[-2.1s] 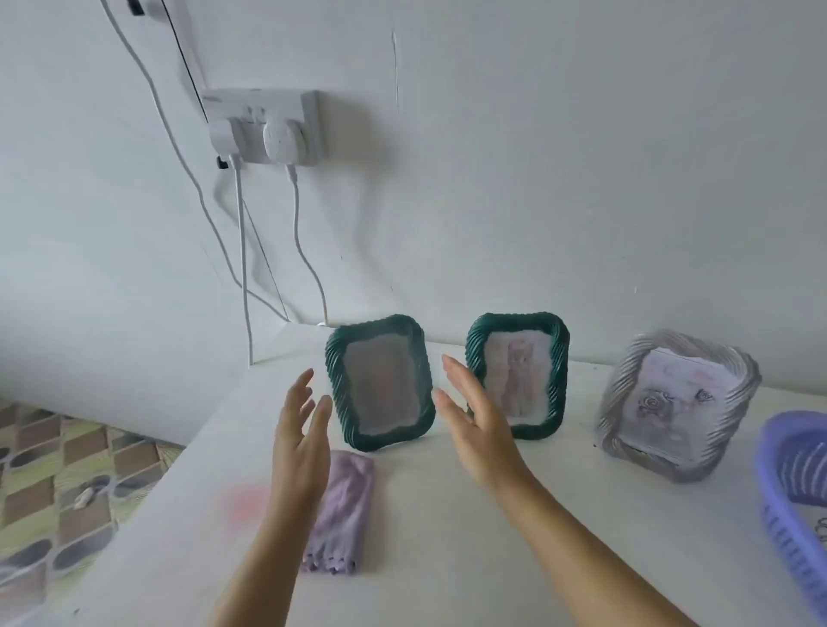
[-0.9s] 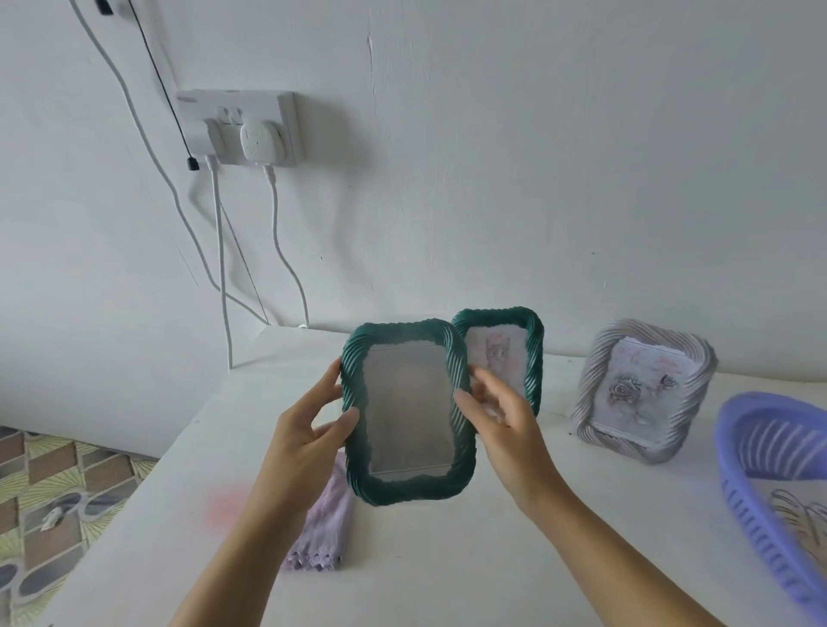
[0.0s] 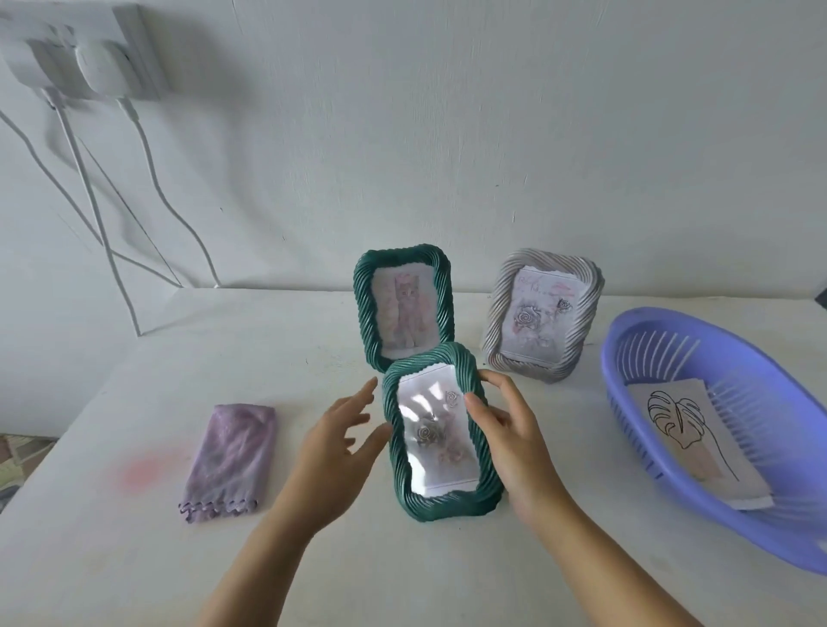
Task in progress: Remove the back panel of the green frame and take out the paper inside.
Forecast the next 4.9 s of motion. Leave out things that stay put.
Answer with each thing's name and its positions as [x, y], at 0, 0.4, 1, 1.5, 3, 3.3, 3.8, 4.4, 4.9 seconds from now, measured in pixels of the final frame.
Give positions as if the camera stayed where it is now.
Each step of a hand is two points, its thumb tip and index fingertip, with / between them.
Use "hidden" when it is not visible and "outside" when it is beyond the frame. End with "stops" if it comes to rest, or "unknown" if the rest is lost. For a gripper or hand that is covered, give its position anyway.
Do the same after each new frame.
green rope-edged picture frame: [441, 432] [422, 432] [372, 456] [429, 469] [433, 469] stops
brown cardboard back panel: hidden hidden [374, 454] [427, 468] [432, 467] stops
old white paper with faded drawing: [438, 430] [414, 432] hidden hidden hidden hidden hidden hidden hidden
left hand: [389, 425]/[377, 375] [425, 374]/[421, 343] [340, 423]/[327, 378] [396, 442]/[384, 405] [400, 394]/[392, 399] [400, 403]/[397, 396] [416, 459]/[427, 429] stops
right hand: [466, 394]/[465, 379] [441, 389]/[428, 360] [383, 452]/[373, 417] [424, 461]/[423, 426] [421, 452]/[427, 416] [420, 451]/[428, 416] [474, 417]/[466, 395] [458, 399]/[468, 401] [472, 475]/[473, 468]

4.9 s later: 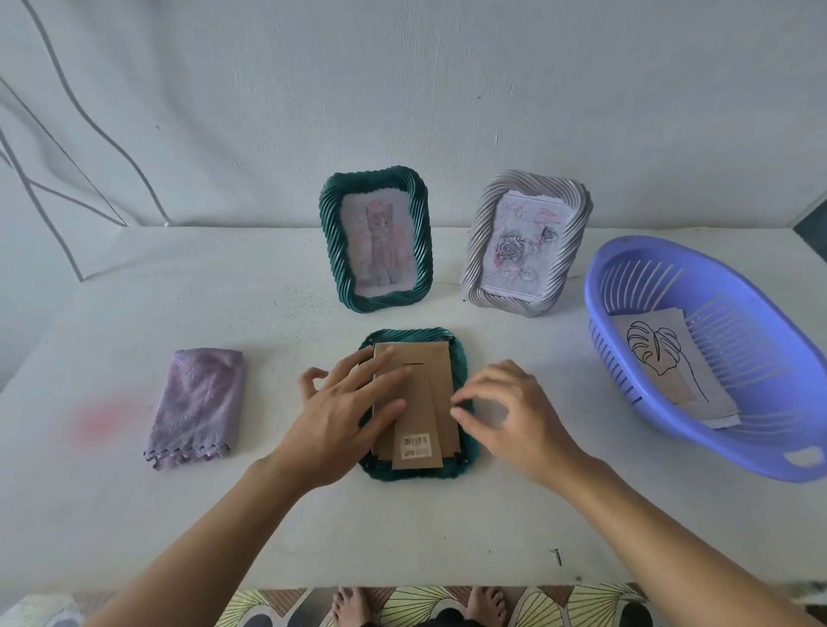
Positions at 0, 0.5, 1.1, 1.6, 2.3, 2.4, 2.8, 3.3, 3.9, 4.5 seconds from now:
left hand: [399, 396]/[410, 369] [411, 450]/[419, 421] [413, 452]/[419, 421] [416, 452]/[420, 417] [416, 452]/[420, 418] [416, 452]/[422, 418] [414, 451]/[417, 408] [359, 465]/[358, 450] [374, 457]/[363, 473] [369, 451]/[359, 457]
right hand: [452, 409]/[453, 402] [451, 455]/[462, 442] [468, 446]/[463, 438] [457, 466]/[452, 453] [460, 467]/[450, 452] [458, 465]/[452, 451] [452, 450]/[448, 429] [399, 442]/[393, 405] stops

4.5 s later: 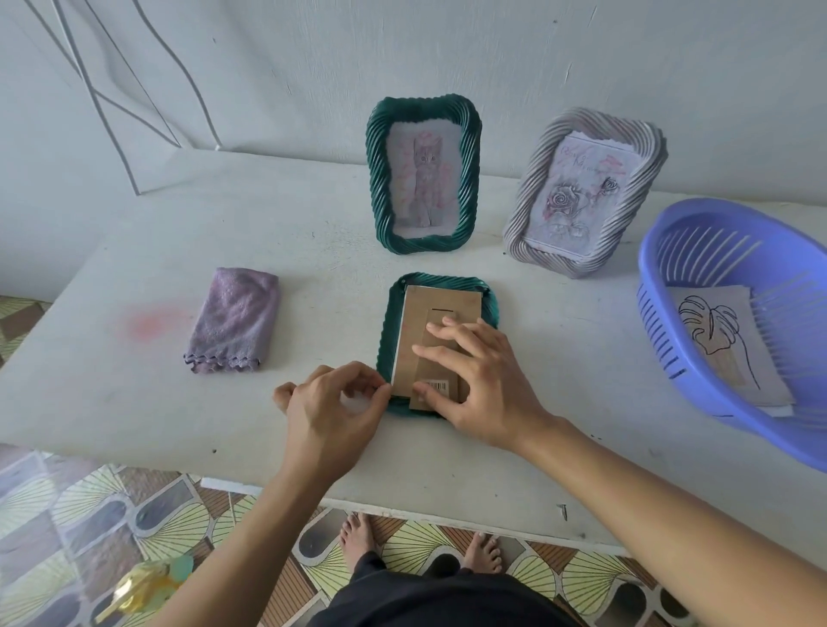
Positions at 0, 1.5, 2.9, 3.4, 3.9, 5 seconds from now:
brown cardboard back panel: [437, 345] [441, 341] [451, 342] [465, 335] [481, 275] [550, 332]
left hand: [389, 383]/[380, 388] [447, 342]/[426, 310] [456, 328]/[446, 316] [452, 320]/[453, 304] [488, 287]/[511, 256] [530, 336]/[522, 301]
right hand: [418, 383]/[418, 348] [466, 332]/[463, 319] [462, 328]/[473, 313] [505, 291]/[510, 269] [503, 231]/[504, 222] [560, 354]/[574, 326]

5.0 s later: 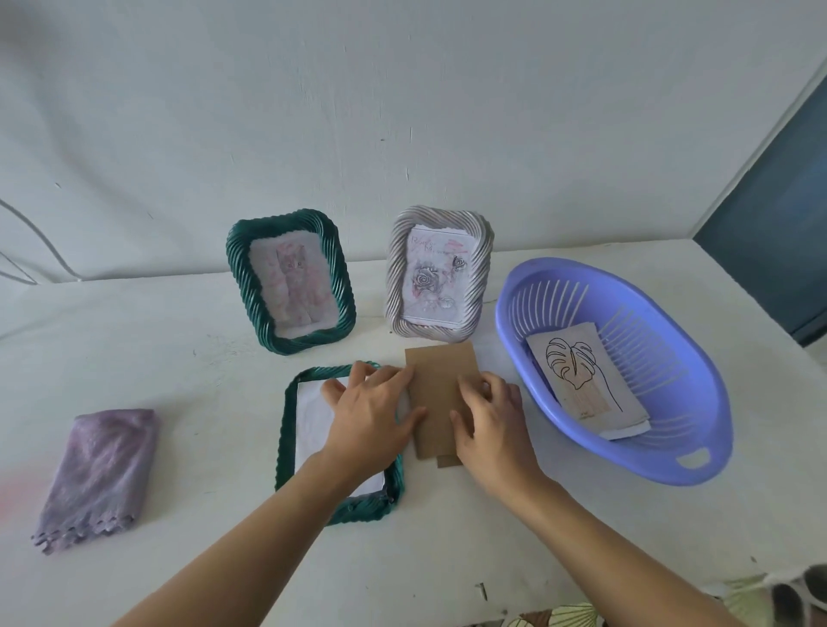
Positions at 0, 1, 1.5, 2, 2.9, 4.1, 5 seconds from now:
old white paper with faded drawing: [336, 436] [336, 436] [331, 439] [332, 438] [293, 451] [373, 400] [497, 388]
purple plastic basket: [612, 368] [612, 368] [612, 368] [612, 368] [612, 368] [612, 368] [632, 357]
left hand: [423, 411]/[411, 378] [386, 393]/[391, 374] [310, 405]/[306, 374] [316, 405]/[315, 369] [281, 422]/[276, 388] [344, 391]/[344, 368] [471, 383]/[470, 355]
right hand: [457, 420]/[463, 390] [439, 413]/[432, 402] [338, 398]/[344, 371] [335, 404]/[342, 373] [310, 404]/[310, 386] [424, 334]/[420, 319] [550, 356]/[546, 325]

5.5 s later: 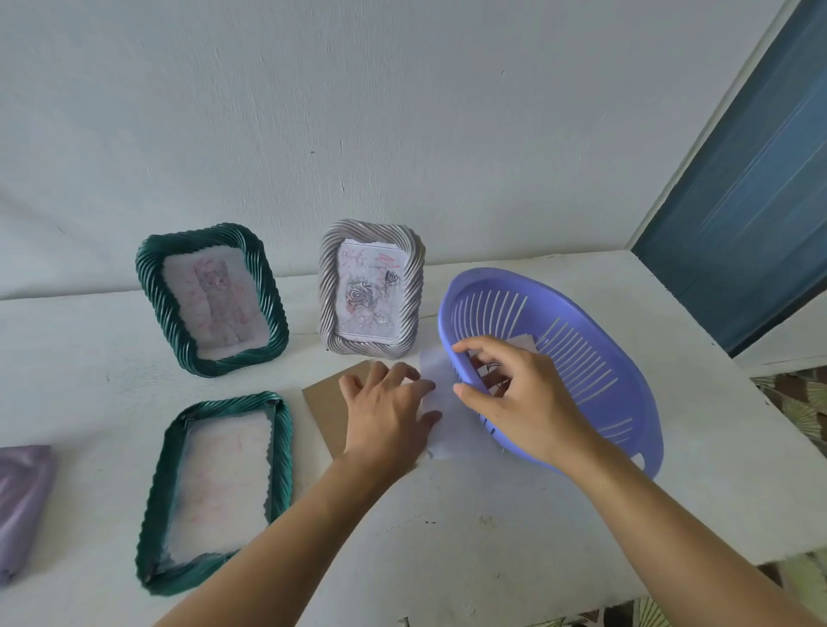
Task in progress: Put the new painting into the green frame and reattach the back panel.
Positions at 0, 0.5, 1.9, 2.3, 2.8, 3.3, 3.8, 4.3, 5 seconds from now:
old white paper with faded drawing: [452, 411] [457, 422] [430, 417] stops
purple plastic basket: [550, 375] [545, 380] [537, 385] stops
monstera leaf painting card: [523, 356] [523, 356] [529, 399] [535, 397] [533, 400] [535, 379] [502, 340] [278, 406] [165, 445]
left hand: [434, 426]/[431, 399] [434, 428]/[444, 411] [487, 367]/[474, 349] [494, 359]/[490, 338] [490, 366]/[471, 352] [500, 345]/[491, 321] [465, 310]/[465, 292] [249, 397]/[244, 372] [149, 415]/[159, 386]
right hand: [460, 386]/[454, 355] [451, 396]/[445, 361] [506, 366]/[501, 338] [536, 338]/[525, 339] [515, 360]/[513, 341] [526, 325]/[528, 332] [509, 268]/[516, 261] [280, 377]/[292, 358] [177, 412]/[165, 401]

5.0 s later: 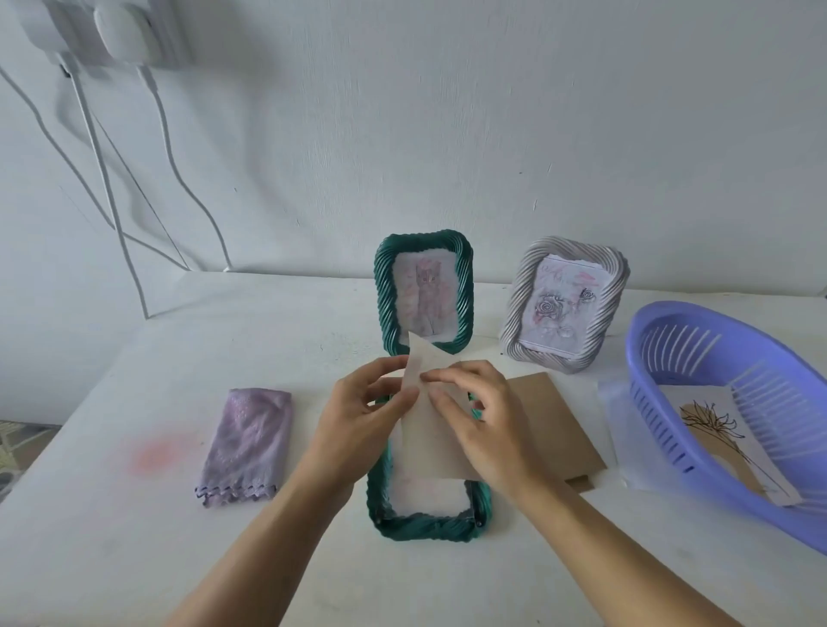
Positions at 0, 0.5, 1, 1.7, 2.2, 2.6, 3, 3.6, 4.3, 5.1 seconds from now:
brown cardboard back panel: [549, 430] [549, 430] [549, 430] [549, 430] [549, 430] [549, 430] [549, 430] [540, 427] [540, 424] [504, 419]
monstera leaf painting card: [435, 411] [429, 447] [430, 447] [429, 454] [426, 456] [427, 457] [427, 457] [429, 456] [431, 456] [437, 460]
left hand: [415, 384]/[420, 361] [397, 430]/[404, 400] [401, 429]/[398, 391] [398, 465]/[396, 423] [404, 478]/[397, 428] [406, 481]/[400, 428] [409, 475]/[402, 426] [411, 477]/[404, 427] [414, 478]/[417, 423] [446, 385]/[453, 386]
right hand: [432, 386]/[421, 375] [447, 435]/[451, 401] [449, 439]/[449, 405] [443, 471]/[440, 449] [433, 479]/[435, 451] [430, 485]/[434, 426] [432, 482]/[436, 420] [505, 421]/[510, 400] [516, 437]/[542, 385] [501, 393]/[499, 385]

